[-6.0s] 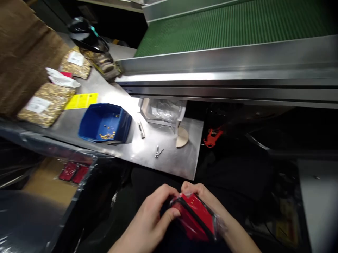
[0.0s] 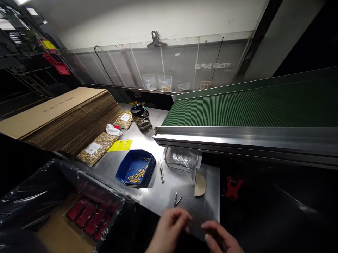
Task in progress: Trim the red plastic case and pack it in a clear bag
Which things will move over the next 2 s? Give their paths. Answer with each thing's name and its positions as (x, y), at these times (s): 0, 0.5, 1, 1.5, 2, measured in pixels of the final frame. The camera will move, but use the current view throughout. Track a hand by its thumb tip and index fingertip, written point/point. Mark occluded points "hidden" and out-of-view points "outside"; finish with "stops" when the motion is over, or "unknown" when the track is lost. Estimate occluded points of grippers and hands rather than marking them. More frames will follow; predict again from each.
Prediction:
left hand: (188, 210)/(191, 220) (211, 234)/outside (232, 240)/(226, 234) (229, 243)/(217, 228) (230, 241)/(225, 233)

